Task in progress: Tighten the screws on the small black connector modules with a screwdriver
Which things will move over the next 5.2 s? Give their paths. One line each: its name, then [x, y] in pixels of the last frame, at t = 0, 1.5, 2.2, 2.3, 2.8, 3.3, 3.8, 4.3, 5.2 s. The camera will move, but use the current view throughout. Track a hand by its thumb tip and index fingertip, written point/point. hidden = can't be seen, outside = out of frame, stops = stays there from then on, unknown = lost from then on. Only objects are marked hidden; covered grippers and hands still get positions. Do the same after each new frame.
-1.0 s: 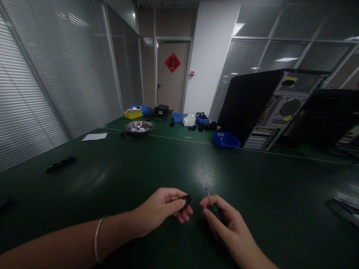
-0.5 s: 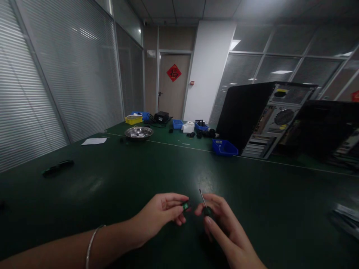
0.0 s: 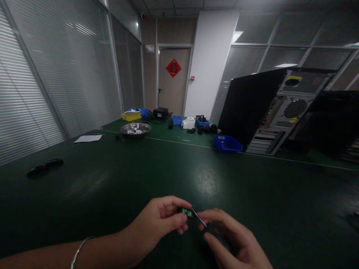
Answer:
small green-handled screwdriver: [209, 228] [209, 238] [209, 231] [209, 231] [208, 235] [208, 241] [209, 242] [210, 246] [210, 231]
small black connector module housing: [188, 214] [188, 223] [175, 208] [179, 204] [184, 212] [185, 221] [185, 222] [186, 226] [183, 255]
tiny green circuit board: [187, 213] [188, 224] hidden hidden hidden hidden hidden hidden [196, 257]
left hand: [191, 218]/[194, 208] [189, 226]/[191, 218] [186, 215]/[181, 207] [187, 216]/[186, 209] [187, 220]/[195, 207] [191, 227]/[197, 216] [191, 232]/[195, 217] [191, 233]/[195, 222] [197, 267]/[194, 232]
right hand: [205, 236]/[196, 224] [206, 241]/[192, 228] [208, 237]/[197, 220] [208, 236]/[197, 220] [206, 239]/[193, 228] [205, 244]/[189, 234] [205, 245]/[188, 234] [204, 246]/[188, 236] [208, 234]/[196, 219]

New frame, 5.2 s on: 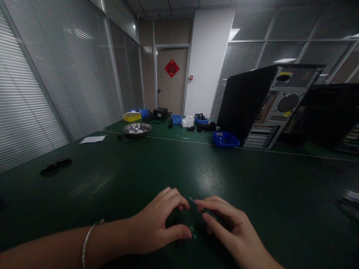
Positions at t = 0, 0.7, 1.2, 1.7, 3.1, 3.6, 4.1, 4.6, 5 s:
small green-handled screwdriver: [205, 211] [202, 223] [216, 211] [215, 223] [218, 222] [209, 210] [206, 215] [202, 220] [201, 221]
small black connector module housing: [182, 232] [182, 212] [183, 204] [192, 226] [133, 153] [176, 197] [181, 198] [182, 206] [182, 205]
tiny green circuit board: [193, 232] [195, 233] [200, 215] [198, 226] hidden hidden [180, 197] [182, 204] [181, 204]
left hand: [193, 239]/[191, 214] [189, 235]/[192, 204] [192, 227]/[191, 199] [204, 260]/[199, 221] [132, 153]/[136, 147] [178, 189]/[183, 191] [184, 206]/[187, 196] [186, 207]/[190, 202] [186, 207]/[190, 202]
right hand: [203, 214]/[193, 202] [205, 247]/[194, 228] [201, 223]/[202, 213] [200, 236]/[200, 224] [208, 223]/[205, 222] [206, 216]/[199, 205] unknown

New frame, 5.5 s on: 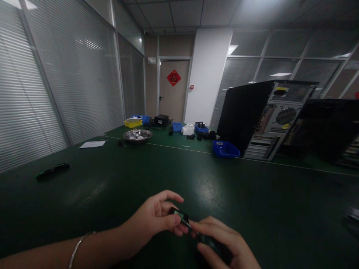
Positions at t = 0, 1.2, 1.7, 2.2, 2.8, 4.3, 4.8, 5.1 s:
small green-handled screwdriver: [201, 238] [201, 236] [202, 239] [202, 239] [204, 228] [204, 230] [202, 250] [220, 229]
small black connector module housing: [179, 216] [181, 216] [181, 220] [180, 221] [179, 243] [180, 266] [178, 244] [187, 234]
tiny green circuit board: [179, 214] [180, 217] [180, 219] [178, 220] [181, 242] [195, 261] [193, 261] [202, 231]
left hand: [184, 220]/[184, 208] [182, 224]/[191, 211] [185, 228]/[192, 219] [187, 225]/[193, 219] [186, 260]/[188, 254] outside/[194, 252] [179, 267]/[189, 243] [192, 258]/[192, 225]
right hand: [201, 244]/[186, 226] [201, 242]/[185, 224] [199, 244]/[186, 226] [199, 247]/[186, 225] [202, 236]/[191, 217] [201, 238]/[194, 232] outside/[193, 254] [204, 242]/[207, 234]

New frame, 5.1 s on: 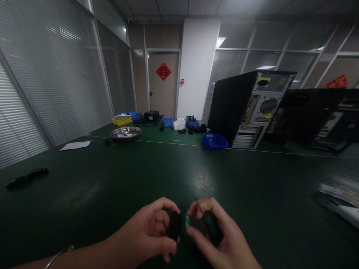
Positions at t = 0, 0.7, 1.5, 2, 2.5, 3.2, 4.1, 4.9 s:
small green-handled screwdriver: [206, 217] [198, 233] [199, 222] [200, 217] [192, 215] [191, 225] [191, 231] [190, 232]
small black connector module housing: [175, 226] [177, 241] [153, 178] [146, 171] [166, 200] [167, 214] [167, 220] [168, 219]
tiny green circuit board: [188, 222] [180, 239] hidden hidden hidden [164, 213] [165, 220] [166, 218]
left hand: [179, 249]/[180, 217] outside/[180, 234] [156, 178]/[159, 177] [148, 170]/[152, 170] [166, 201]/[173, 198] [171, 229]/[179, 213] [174, 233]/[180, 224] [175, 232]/[179, 218]
right hand: [192, 232]/[194, 224] [186, 249]/[191, 242] [191, 228]/[190, 231] [189, 223]/[187, 220] [191, 223]/[183, 201] [187, 232]/[172, 218] [185, 237]/[171, 222] [185, 238]/[171, 221]

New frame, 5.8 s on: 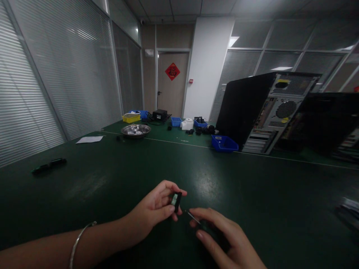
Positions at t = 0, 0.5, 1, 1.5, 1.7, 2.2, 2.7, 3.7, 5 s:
small black connector module housing: [177, 201] [177, 209] [179, 215] [179, 215] [180, 214] [179, 210] [172, 213] [179, 233] [191, 231]
tiny green circuit board: [174, 200] [176, 207] [178, 214] [178, 213] [179, 212] [178, 210] [174, 213] [190, 242] hidden
left hand: [180, 210]/[180, 194] [182, 218]/[189, 208] [182, 222]/[191, 212] [184, 225]/[190, 212] [184, 224]/[190, 211] [183, 220]/[189, 212] [178, 227]/[184, 208] outside/[190, 221] [190, 233]/[196, 230]
right hand: [200, 233]/[188, 214] [200, 232]/[185, 218] [198, 235]/[183, 222] [198, 235]/[183, 220] [198, 234]/[183, 220] [198, 236]/[183, 220] [199, 227]/[188, 212] [200, 240]/[193, 227] [206, 237]/[199, 234]

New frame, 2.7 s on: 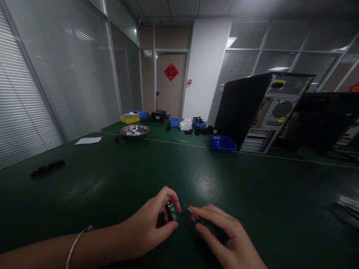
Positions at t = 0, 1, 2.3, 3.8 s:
small green-handled screwdriver: [201, 221] [202, 222] [206, 227] [202, 241]
small black connector module housing: [171, 212] [177, 232] [189, 230] [185, 239]
tiny green circuit board: [173, 212] [188, 241] hidden hidden
left hand: [176, 227]/[182, 207] [182, 267]/[188, 220] [188, 232]/[193, 229] [188, 261]/[194, 235]
right hand: [197, 225]/[186, 211] [198, 239]/[191, 226] [204, 235]/[196, 233] [199, 246]/[191, 246]

